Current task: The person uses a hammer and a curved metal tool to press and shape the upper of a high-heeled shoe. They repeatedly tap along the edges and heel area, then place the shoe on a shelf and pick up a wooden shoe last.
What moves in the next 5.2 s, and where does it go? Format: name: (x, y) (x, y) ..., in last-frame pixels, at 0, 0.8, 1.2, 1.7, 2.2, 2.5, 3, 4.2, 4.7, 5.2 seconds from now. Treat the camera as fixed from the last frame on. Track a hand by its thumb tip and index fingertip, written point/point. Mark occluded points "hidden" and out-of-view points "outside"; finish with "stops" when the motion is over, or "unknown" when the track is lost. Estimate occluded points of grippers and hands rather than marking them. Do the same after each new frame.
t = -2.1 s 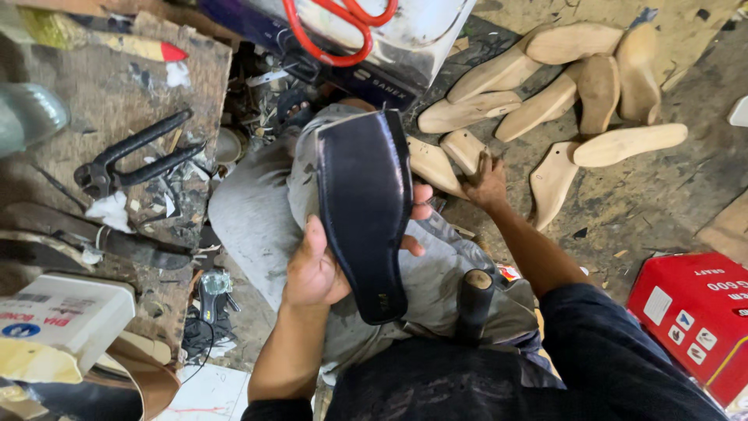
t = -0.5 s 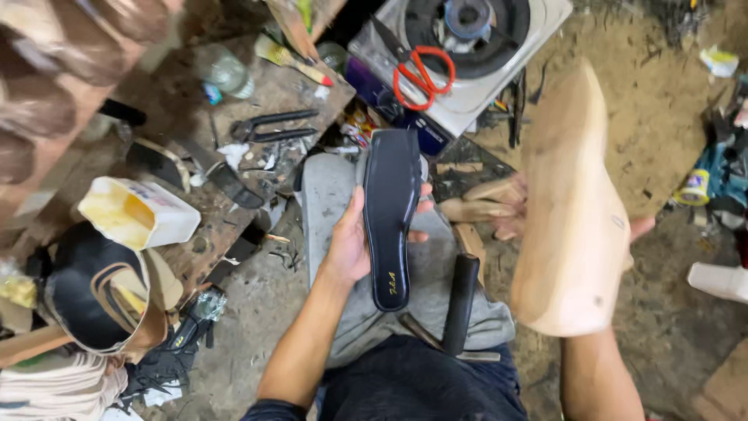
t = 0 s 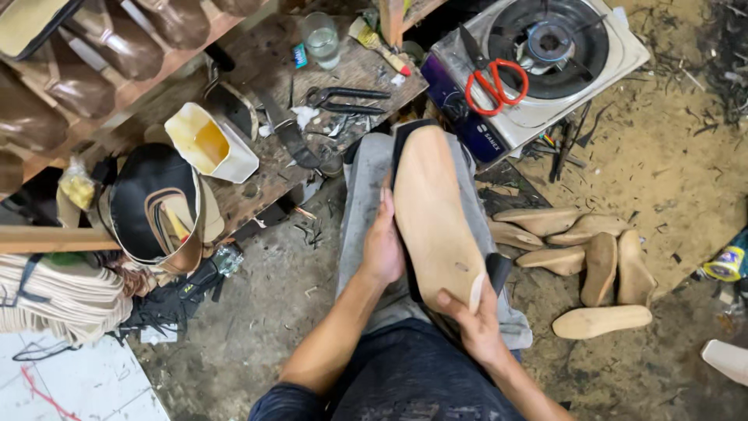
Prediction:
black insole with tan underside: (403, 210) hidden hidden hidden hidden hidden hidden (398, 135) (442, 159) (414, 164)
wooden shoe last: (438, 216) (379, 185) (384, 185) (395, 157) (392, 158) (391, 158) (391, 162) (409, 201) (449, 164) (431, 147)
left hand: (380, 193)/(405, 173) (350, 141)/(397, 122) (353, 144)/(405, 125) (360, 109)/(413, 93) (359, 109)/(411, 92) (360, 112)/(410, 94) (359, 113)/(408, 96) (373, 180)/(419, 166) (449, 202)/(445, 143) (443, 178)/(445, 132)
right hand: (447, 295)/(457, 254) (433, 279)/(447, 233) (431, 288)/(446, 245) (437, 261)/(454, 213) (437, 258)/(452, 210) (434, 258)/(450, 210) (433, 260)/(448, 210) (441, 309)/(435, 245) (484, 252)/(513, 202) (468, 210)/(441, 174)

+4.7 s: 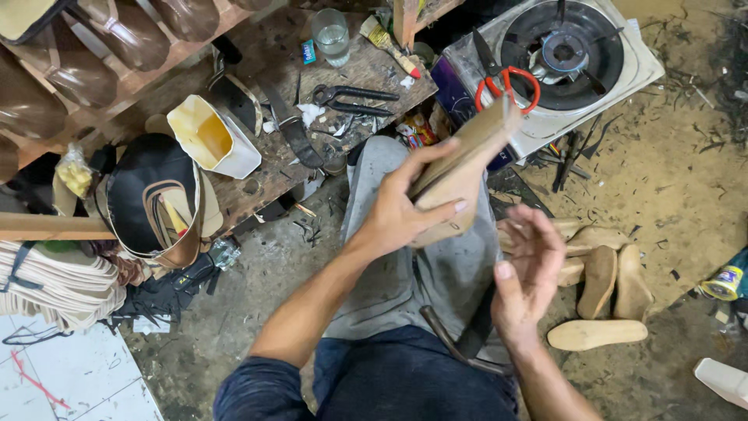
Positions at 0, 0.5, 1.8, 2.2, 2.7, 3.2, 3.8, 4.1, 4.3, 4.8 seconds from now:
black insole with tan underside: (450, 166) (421, 169) (414, 179) (411, 178) (419, 178) (411, 176) (414, 176) (419, 176) (424, 173) (428, 176)
wooden shoe last: (462, 175) (448, 164) (407, 159) (401, 161) (408, 158) (400, 156) (401, 158) (408, 156) (413, 152) (421, 154)
left hand: (455, 211)/(454, 150) (450, 186)/(455, 138) (406, 206)/(409, 183) (408, 207)/(411, 187) (409, 205)/(412, 180) (405, 204)/(410, 180) (408, 205)/(413, 180) (409, 203)/(413, 180) (410, 202)/(414, 179) (414, 200)/(418, 179)
right hand: (489, 265)/(521, 214) (473, 219)/(447, 181) (309, 91)/(304, 93) (287, 95)/(281, 90) (300, 84)/(297, 85) (301, 105)/(295, 95) (299, 100)/(294, 94) (294, 99)/(295, 87) (308, 91)/(306, 85) (397, 110)/(397, 99)

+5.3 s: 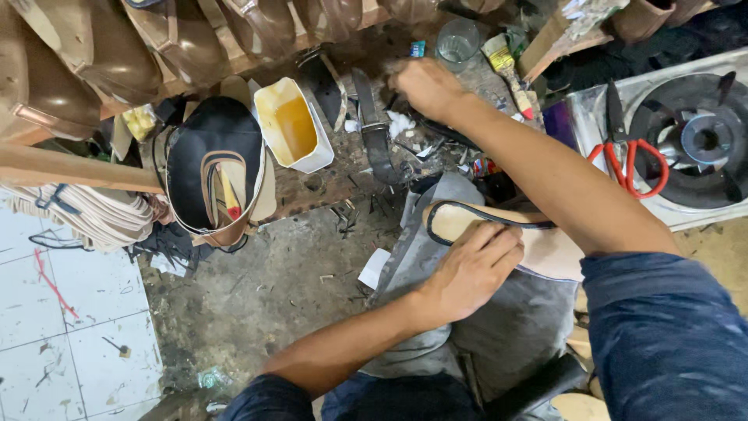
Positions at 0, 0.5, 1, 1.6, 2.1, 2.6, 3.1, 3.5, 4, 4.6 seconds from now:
black insole with tan underside: (524, 243) (524, 242) (530, 244) (541, 239) (541, 245) (546, 245) (543, 243) (546, 243) (544, 240) (540, 236)
wooden shoe last: (520, 218) (518, 216) (527, 223) (543, 221) (541, 221) (547, 220) (543, 221) (553, 222) (550, 221) (545, 214)
black-handled hammer: (540, 388) (540, 388) (540, 388) (540, 388) (529, 405) (593, 336) (574, 315) (579, 320) (568, 312) (522, 416)
left hand: (507, 269)/(518, 251) (506, 273)/(519, 252) (500, 261)/(520, 239) (524, 251)/(533, 240) (523, 252)/(529, 243) (529, 253)/(537, 245) (526, 253)/(534, 242) (528, 256)/(547, 215) (527, 258)/(546, 210) (494, 239)/(541, 220)
right hand: (405, 86)/(394, 88) (396, 99)/(381, 93) (500, 171)/(490, 163) (540, 249)/(550, 244) (517, 413)/(508, 384) (558, 342)/(560, 328) (549, 318)/(543, 323) (547, 324)/(550, 312) (541, 318)/(544, 314) (527, 406)/(537, 388)

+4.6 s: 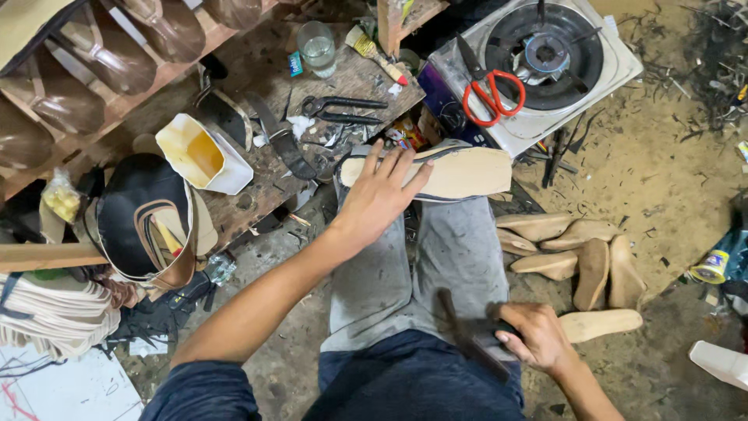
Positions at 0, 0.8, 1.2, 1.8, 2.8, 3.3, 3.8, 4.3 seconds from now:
black insole with tan underside: (435, 173) (393, 112) (367, 74) (360, 144) (317, 127) (340, 147) (368, 190) (371, 229)
wooden shoe last: (430, 153) (415, 126) (410, 140) (408, 202) (367, 187) (379, 203) (401, 264) (392, 293)
red-handled scissors: (487, 87) (487, 87) (487, 87) (487, 87) (487, 87) (482, 86) (453, 245) (456, 263)
left hand: (403, 191)/(428, 159) (392, 140)/(434, 122) (405, 181)/(416, 147) (400, 164)/(391, 142) (349, 132)/(348, 123) (373, 163)/(367, 151) (403, 219)/(405, 197) (405, 266)/(405, 233)
right hand: (494, 327)/(497, 310) (445, 231)/(460, 192) (448, 247)/(449, 201) (427, 296)/(446, 233) (476, 160)/(472, 138) (488, 108)/(497, 86) (447, 252)/(452, 222) (457, 268)/(471, 250)

